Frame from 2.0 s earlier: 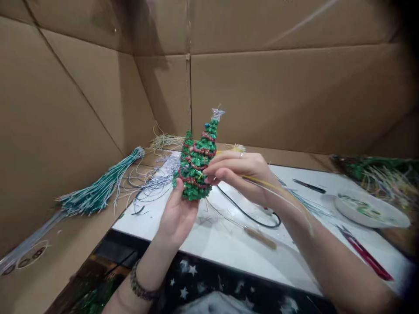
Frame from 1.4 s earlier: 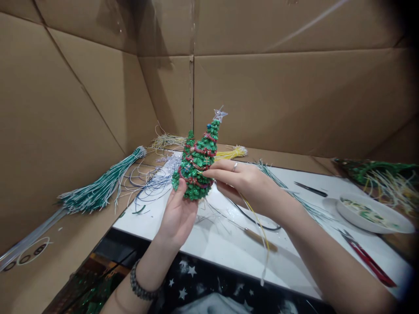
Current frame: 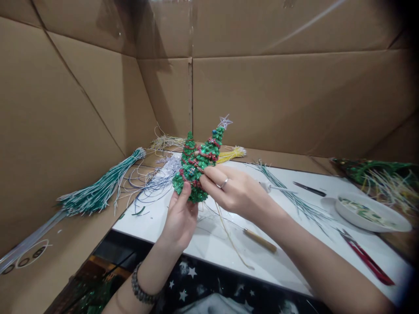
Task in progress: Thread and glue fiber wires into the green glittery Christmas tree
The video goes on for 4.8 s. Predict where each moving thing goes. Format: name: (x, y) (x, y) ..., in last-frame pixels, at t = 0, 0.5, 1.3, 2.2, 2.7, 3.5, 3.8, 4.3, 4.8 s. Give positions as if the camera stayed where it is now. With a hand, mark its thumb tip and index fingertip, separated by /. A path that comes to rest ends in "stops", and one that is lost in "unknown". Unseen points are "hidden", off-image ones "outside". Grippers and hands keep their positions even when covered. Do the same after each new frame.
yellow and white wire pair: (228, 234) (234, 229) (229, 237) (213, 239) (217, 239) (211, 241) (231, 239) (225, 243) (225, 246)
left hand: (188, 180)/(188, 175) (190, 181)/(190, 175) (190, 180)/(192, 173) (191, 183)/(190, 180) (186, 180)/(186, 174) (190, 184)/(189, 179) (188, 183)/(186, 173) (188, 184)/(186, 185) (191, 187)/(187, 189)
right hand: (207, 182)/(207, 186) (205, 188)/(203, 192) (209, 180)/(205, 188) (204, 183)/(207, 193) (207, 182)/(208, 193) (207, 184)/(210, 195) (209, 186)/(207, 191) (201, 192)/(200, 196) (197, 194)/(197, 198)

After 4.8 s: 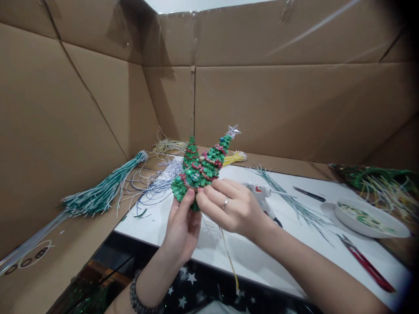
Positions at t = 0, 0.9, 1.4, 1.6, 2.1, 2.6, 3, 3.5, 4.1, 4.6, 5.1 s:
yellow and white wire pair: (227, 247) (221, 245) (215, 230) (204, 230) (201, 251) (205, 253) (200, 250) (221, 247) (233, 247) (193, 233) (184, 234)
left hand: (193, 189)/(190, 191) (187, 185)/(188, 184) (186, 186)/(187, 183) (184, 186)/(184, 181) (188, 188)/(185, 190) (193, 188)/(187, 191) (191, 187)/(189, 183) (187, 186)/(186, 184) (193, 190)/(191, 196) (185, 184)/(187, 177) (179, 183)/(189, 178)
right hand: (200, 196)/(200, 200) (202, 191)/(204, 195) (206, 196)/(201, 192) (204, 197)/(197, 191) (200, 202)/(197, 197) (202, 196)/(202, 198) (203, 194)/(201, 193) (200, 203)/(198, 199) (204, 200)/(209, 209) (212, 194)/(215, 193) (214, 177)/(212, 159)

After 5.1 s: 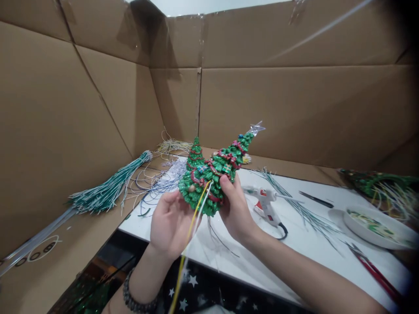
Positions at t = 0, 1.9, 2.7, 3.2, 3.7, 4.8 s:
green glittery Christmas tree with silver star: (214, 177) (204, 190) stops
yellow and white wire pair: (189, 235) (235, 250) (206, 246) (183, 246) (211, 261) (199, 258)
left hand: (185, 184)/(194, 179) (205, 193)/(200, 185) (210, 196)/(205, 186) (210, 199)/(202, 191) (209, 198)/(205, 190) (211, 209)/(200, 193)
right hand: (219, 179)/(217, 161) (217, 191)/(211, 197) (225, 183)/(217, 194) (220, 187)/(214, 198) (221, 192)/(220, 202) (228, 195)/(219, 209)

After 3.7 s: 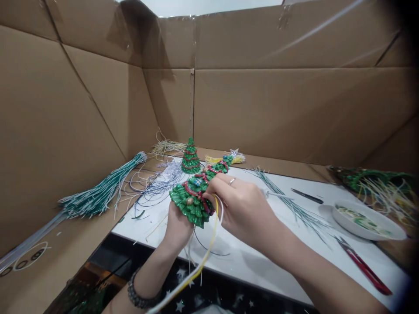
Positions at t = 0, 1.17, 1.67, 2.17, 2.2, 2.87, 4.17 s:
green glittery Christmas tree with silver star: (200, 190) (200, 192) (201, 193) (201, 194) (201, 194) (199, 193) (240, 199)
yellow and white wire pair: (203, 260) (191, 258) (189, 262) (192, 253) (195, 218) (212, 218) (275, 245)
left hand: (202, 198)/(198, 190) (204, 209)/(193, 194) unknown
right hand: (213, 191)/(212, 202) (219, 195)/(211, 208) (217, 195)/(207, 207) (214, 196)/(211, 207) (214, 196)/(211, 206) (209, 198)/(208, 208) (256, 212)/(237, 194)

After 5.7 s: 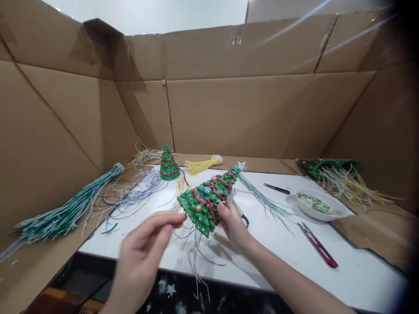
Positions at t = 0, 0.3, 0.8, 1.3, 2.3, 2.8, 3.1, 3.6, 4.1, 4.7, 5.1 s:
green glittery Christmas tree with silver star: (208, 199) (203, 205) (195, 209) (188, 208) (188, 205) (183, 206) (181, 206) (183, 207) (182, 208) (173, 199) (175, 203)
yellow and white wire pair: (198, 270) (194, 268) (187, 278) (181, 272) (176, 273) (175, 272) (174, 270) (174, 272) (171, 274) (176, 270) (174, 270)
left hand: (164, 231)/(169, 224) (193, 221)/(191, 206) (193, 216)/(192, 200) (184, 213)/(183, 201) (186, 211)/(186, 204) (189, 212)/(185, 203) (189, 214)/(178, 202) (189, 219)/(182, 207) (189, 217)/(184, 206) (178, 203)/(175, 198) (182, 207)/(178, 199)
right hand: (217, 202)/(206, 192) (212, 213)/(203, 194) (202, 224)/(199, 192) (202, 210)/(193, 205) (203, 204)/(197, 206) (203, 205)/(202, 209) (203, 205)/(202, 211) (203, 207)/(197, 212) (202, 207)/(195, 208) (231, 212)/(250, 224) (190, 201)/(192, 201)

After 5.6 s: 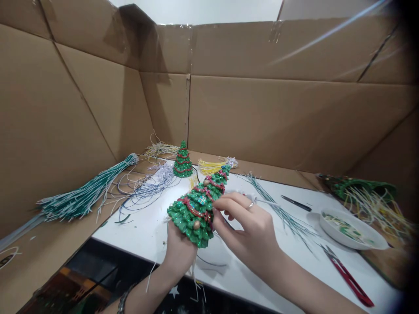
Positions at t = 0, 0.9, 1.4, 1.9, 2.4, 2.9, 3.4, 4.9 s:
green glittery Christmas tree with silver star: (199, 207) (200, 205) (203, 208) (197, 203) (196, 202) stops
yellow and white wire pair: (194, 279) (195, 276) (189, 278) (189, 275) (190, 277) (191, 271) stops
white hot glue gun: (249, 200) (249, 200) (249, 200) (249, 200) (245, 202) (242, 228) stops
left hand: (203, 216)/(195, 206) (206, 214)/(197, 201) (209, 217)/(207, 199) (204, 205)/(201, 195) (203, 203)/(200, 194) (201, 202)/(198, 196) stops
right hand: (219, 208)/(214, 214) (218, 205)/(211, 208) (229, 210)/(213, 213) (245, 223)/(243, 229) (237, 206)/(240, 209) (244, 228)/(233, 219) (248, 224)/(233, 224) (245, 225)/(238, 228)

